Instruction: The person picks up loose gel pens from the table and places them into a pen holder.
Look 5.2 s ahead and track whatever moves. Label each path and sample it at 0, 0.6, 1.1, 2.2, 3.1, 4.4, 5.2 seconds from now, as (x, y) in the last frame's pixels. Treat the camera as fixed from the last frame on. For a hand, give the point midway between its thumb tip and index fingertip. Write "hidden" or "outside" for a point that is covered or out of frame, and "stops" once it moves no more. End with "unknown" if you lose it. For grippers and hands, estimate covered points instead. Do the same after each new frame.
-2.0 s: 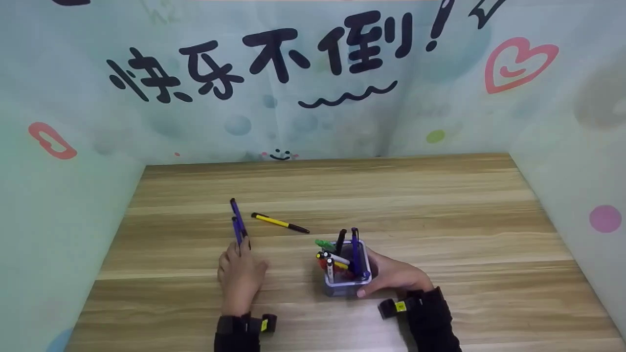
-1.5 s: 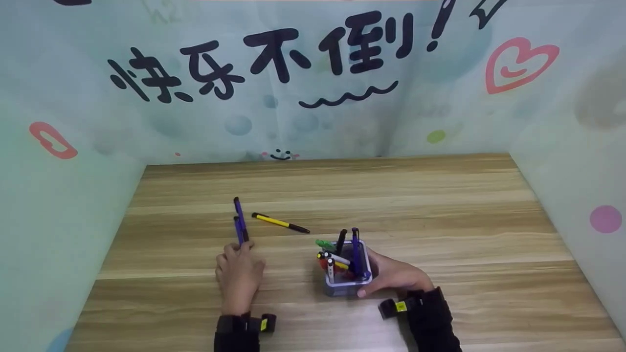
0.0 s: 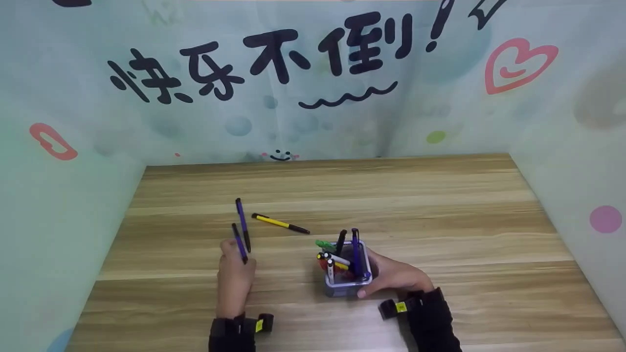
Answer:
blue gel pen: (240, 243) (241, 233) (266, 230) (321, 252) hidden hidden hidden
left hand: (241, 244) (241, 230) (257, 224) (314, 239) (360, 259) (335, 255) (265, 229)

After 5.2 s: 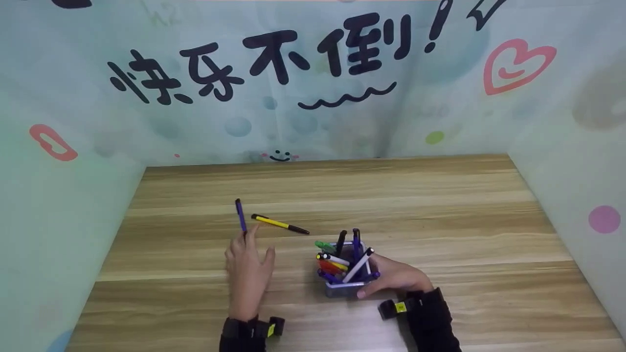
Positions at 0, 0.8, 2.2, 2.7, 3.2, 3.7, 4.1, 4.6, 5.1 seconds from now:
blue gel pen: (243, 222) (243, 224) (233, 234) (279, 206) (288, 248) (286, 258) (311, 264) (330, 273) (332, 281)
left hand: (265, 229) (256, 242) (237, 240) (290, 229) (319, 255) (315, 271) (335, 271) (342, 272) (343, 273)

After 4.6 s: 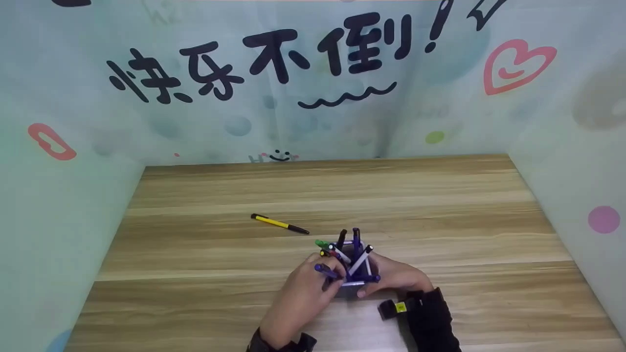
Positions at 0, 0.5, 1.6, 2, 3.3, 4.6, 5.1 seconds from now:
yellow gel pen: (280, 224) (280, 224) (280, 224) (280, 224) (280, 224) (279, 226) (301, 217)
left hand: (342, 272) (343, 273) (340, 268) (333, 255) (306, 242) (304, 236) (301, 240)

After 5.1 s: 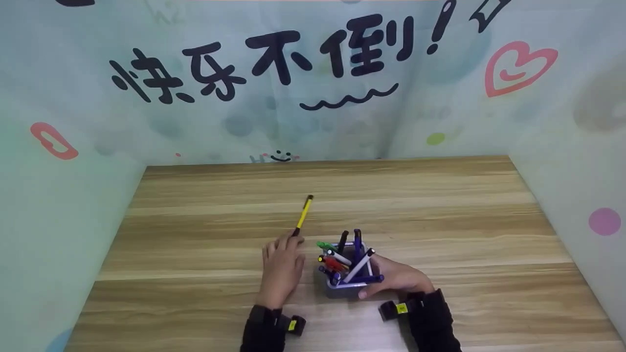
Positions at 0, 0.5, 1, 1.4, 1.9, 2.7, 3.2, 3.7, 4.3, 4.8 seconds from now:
yellow gel pen: (302, 218) (298, 228) (302, 238) (311, 222) (294, 219) (350, 280) (349, 286) (344, 282) (347, 262) (347, 264)
left hand: (301, 240) (295, 246) (283, 245) (293, 235) (322, 235) (364, 261) (363, 264) (363, 259) (357, 252) (358, 251)

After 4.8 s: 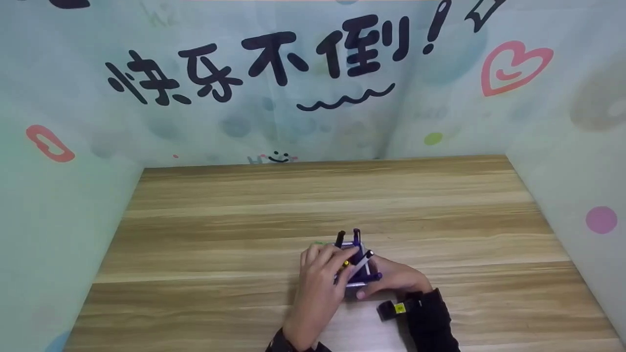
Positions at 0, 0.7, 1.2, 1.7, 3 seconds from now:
gray mesh pen holder: (351, 274) (351, 274) (351, 274) (347, 274) (345, 240)
left hand: (356, 251) (355, 252) (327, 244) (338, 262) (325, 242)
right hand: (348, 268) (347, 267) (347, 269) (347, 271) (351, 234)

